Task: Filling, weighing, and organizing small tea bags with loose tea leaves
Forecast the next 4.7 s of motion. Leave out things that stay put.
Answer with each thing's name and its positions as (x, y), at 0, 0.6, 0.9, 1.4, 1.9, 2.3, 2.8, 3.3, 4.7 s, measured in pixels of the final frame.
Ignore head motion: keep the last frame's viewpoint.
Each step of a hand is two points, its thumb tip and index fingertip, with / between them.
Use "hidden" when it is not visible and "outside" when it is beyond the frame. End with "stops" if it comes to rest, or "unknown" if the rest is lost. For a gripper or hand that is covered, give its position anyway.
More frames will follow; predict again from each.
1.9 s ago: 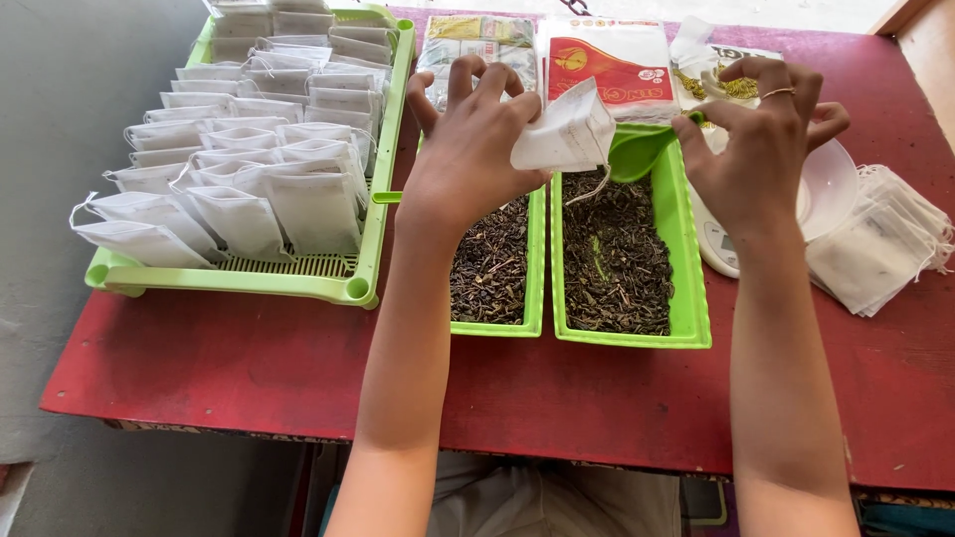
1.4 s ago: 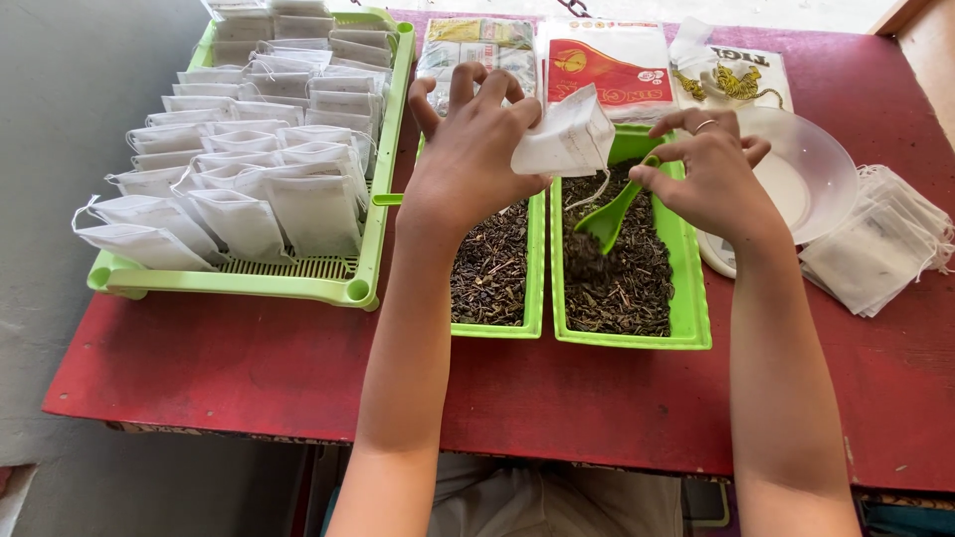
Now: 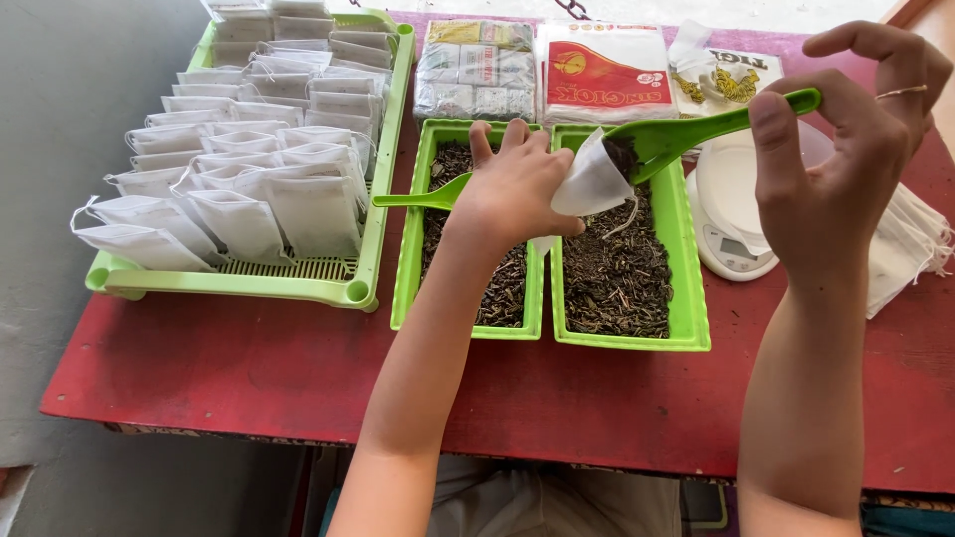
white drawstring tea bag: (591, 182) (594, 172) (573, 162) (558, 159) (581, 160) (622, 138) (631, 127) (643, 93) (670, 80)
green plastic spoon: (694, 133) (697, 115) (735, 100) (626, 218) stops
left hand: (584, 231)/(563, 190) (596, 217)/(565, 182) (578, 210)/(547, 173) (564, 202)/(528, 179) (588, 209)/(550, 172) (594, 212)/(568, 146) (610, 181)/(605, 159) (581, 162)/(576, 168) (594, 154)/(586, 158)
right hand: (765, 91)/(758, 107) (770, 115)/(767, 108) (840, 76)/(819, 95) (655, 175)/(666, 183) (605, 200)/(616, 163) (664, 129)/(674, 124) (654, 170)/(648, 116) (659, 160)/(669, 137) (672, 150)/(692, 135)

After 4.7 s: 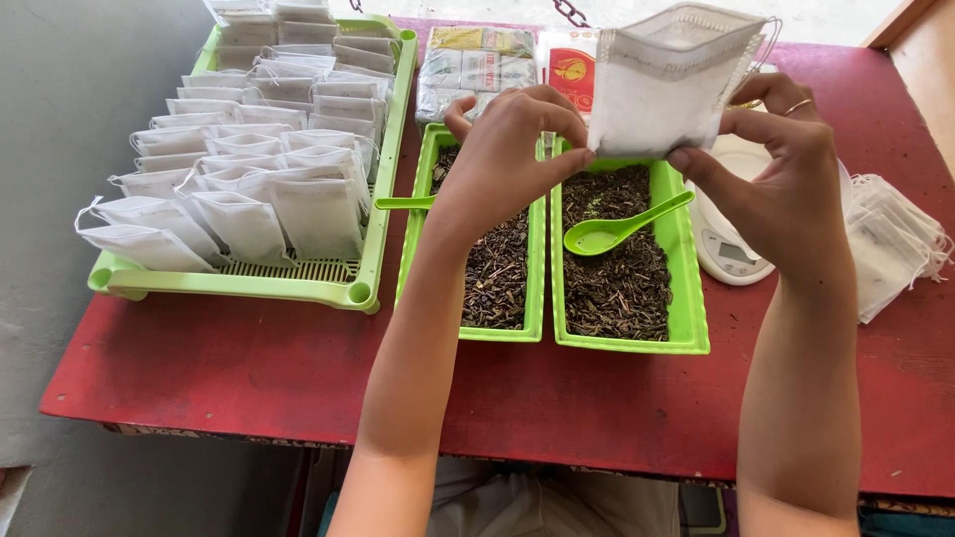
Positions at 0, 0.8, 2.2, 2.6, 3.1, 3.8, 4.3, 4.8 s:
white drawstring tea bag: (668, 87) (645, 99) (645, 190) (616, 189) (614, 205) (616, 194) (614, 186) (617, 171)
left hand: (594, 159)/(586, 163) (631, 180)/(591, 177) (644, 163)/(628, 155) (611, 147)/(612, 152) (633, 178)/(631, 150) (644, 160)/(629, 165) (623, 147)/(613, 153) (647, 233)/(638, 137)
right hand: (671, 155)/(691, 141) (654, 163)/(665, 148) (637, 167)/(664, 156) (692, 145)/(664, 135) (641, 175)/(642, 163) (654, 159)/(659, 147) (651, 165)/(656, 138) (659, 150)/(668, 140)

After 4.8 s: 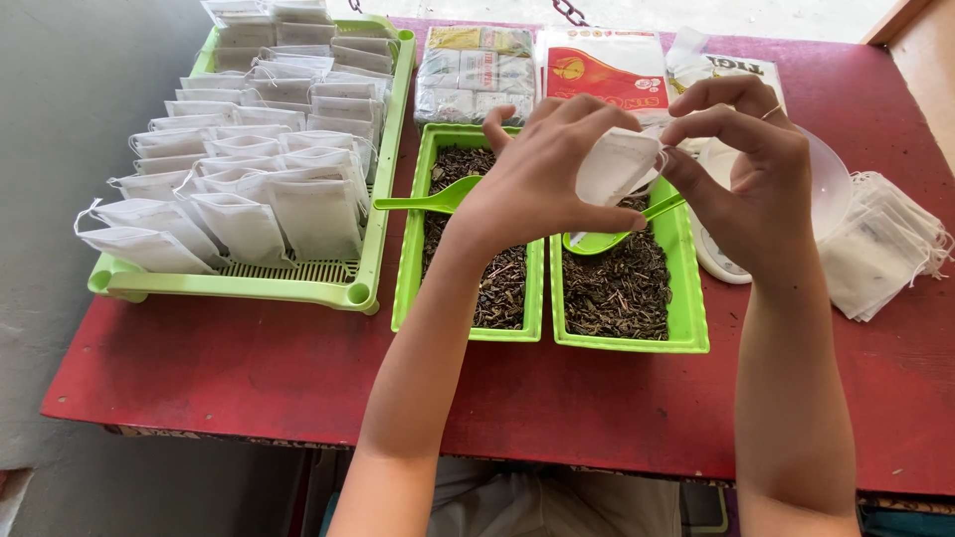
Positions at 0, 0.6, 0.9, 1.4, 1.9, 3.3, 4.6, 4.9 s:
white drawstring tea bag: (615, 170) (605, 164) (605, 164) (595, 158) (592, 158) (565, 184) (578, 176) (563, 177)
green plastic spoon: (621, 233) (621, 233) (621, 233) (621, 213) (615, 197) (696, 161) (670, 107) (662, 171)
left hand: (645, 232)/(636, 136) (576, 215)/(555, 182) (576, 221)/(551, 180) (566, 210)/(544, 176) (561, 206)/(539, 173) (536, 225)/(513, 205) (568, 221)/(534, 218) (526, 209)/(514, 213)
right hand: (656, 149)/(665, 139) (659, 163)/(659, 125) (652, 212)/(652, 184) (657, 189)/(658, 191) (651, 167)/(660, 162) (802, 106)/(793, 111) (809, 102)/(789, 92) (725, 125)/(732, 128)

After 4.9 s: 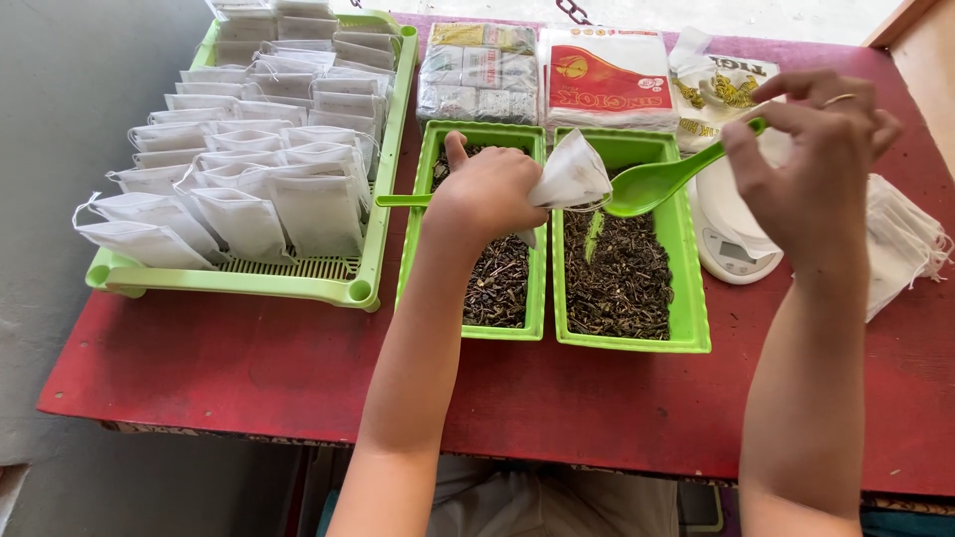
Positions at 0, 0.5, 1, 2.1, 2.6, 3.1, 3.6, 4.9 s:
white drawstring tea bag: (569, 176) (572, 166) (591, 159) (627, 178) (655, 154) (643, 132) (661, 115) (664, 118)
green plastic spoon: (679, 172) (627, 221) stops
left hand: (531, 208)/(519, 212) (550, 200)/(528, 196) (577, 196)/(553, 182) (631, 163)/(627, 164) (635, 233)/(628, 146) (618, 192)/(578, 194) (609, 181)/(604, 187) (628, 183)/(586, 181)
right hand: (733, 126)/(739, 129) (659, 187)/(676, 191) (634, 194)/(639, 182) (654, 161)/(662, 152) (707, 131)/(720, 111) (642, 191)/(642, 170) (641, 175)/(647, 163) (639, 194)/(650, 172)

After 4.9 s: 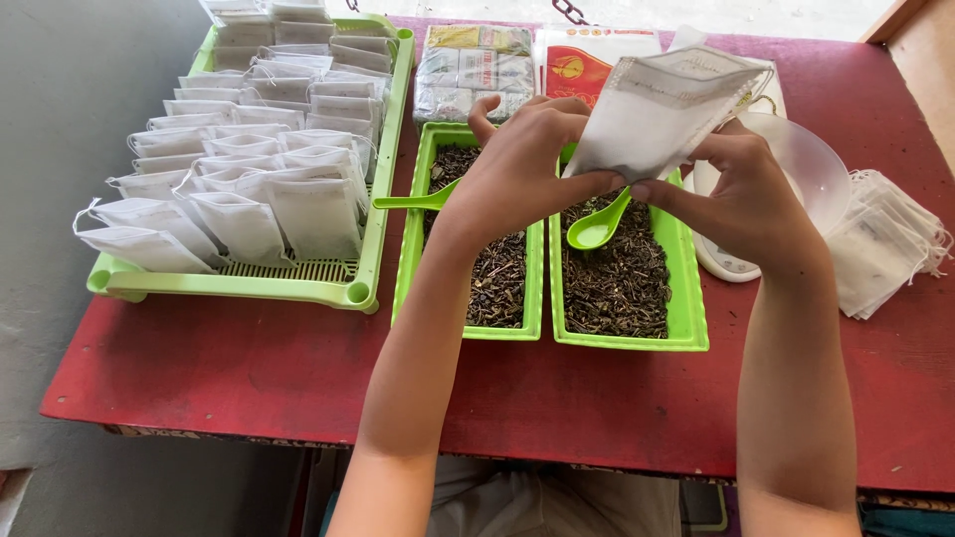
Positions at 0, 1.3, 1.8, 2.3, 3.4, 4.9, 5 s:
white drawstring tea bag: (657, 116) (657, 125) (660, 128) (643, 130) (645, 169) (618, 194) (612, 185)
left hand: (622, 181)/(580, 180) (624, 183)/(578, 181) (623, 193)/(606, 197) (634, 210)/(596, 180) (650, 187)/(623, 146) (641, 169)/(632, 166) (633, 155)/(619, 163)
right hand: (633, 192)/(645, 170) (650, 155)/(657, 133) (640, 174)/(651, 142) (650, 159)/(656, 130) (639, 161)/(654, 142) stops

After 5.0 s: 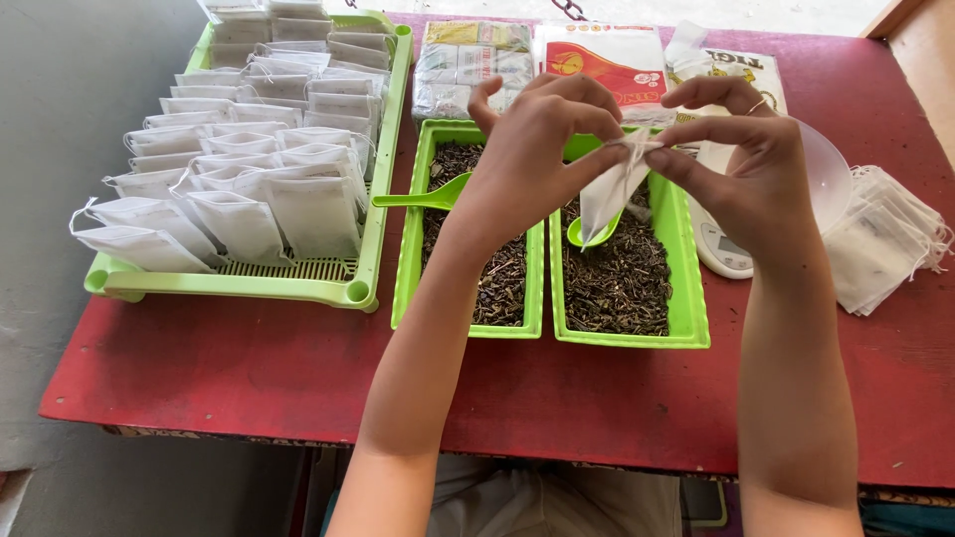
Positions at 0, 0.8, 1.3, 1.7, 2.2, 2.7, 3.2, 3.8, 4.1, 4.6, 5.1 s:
white drawstring tea bag: (613, 182) (616, 168) (629, 161) (615, 162) (616, 172) (618, 175) (618, 178) (605, 180) (573, 179) (587, 192) (596, 183)
green plastic spoon: (612, 221) (612, 221) (612, 221) (612, 221) (607, 217) (600, 218) (611, 223) (637, 227) (676, 200) (709, 157) hidden
left hand: (634, 151)/(620, 160) (651, 219)/(639, 128) (605, 229)/(588, 186) (583, 223)/(560, 184) (581, 226)/(559, 191) (582, 228)/(562, 188) (584, 227)/(565, 192) (570, 225)/(550, 194) (537, 219)/(518, 196) (551, 233)/(528, 215) (580, 240)/(538, 223)
right hand: (644, 157)/(655, 141) (656, 148)/(667, 138) (706, 141)/(691, 124) (670, 196)/(667, 185) (664, 214)/(671, 132) (682, 188)/(665, 185) (691, 201)/(673, 192) (665, 182)/(660, 183) (699, 154)/(697, 155) (771, 109)/(772, 112) (747, 102)/(750, 108)

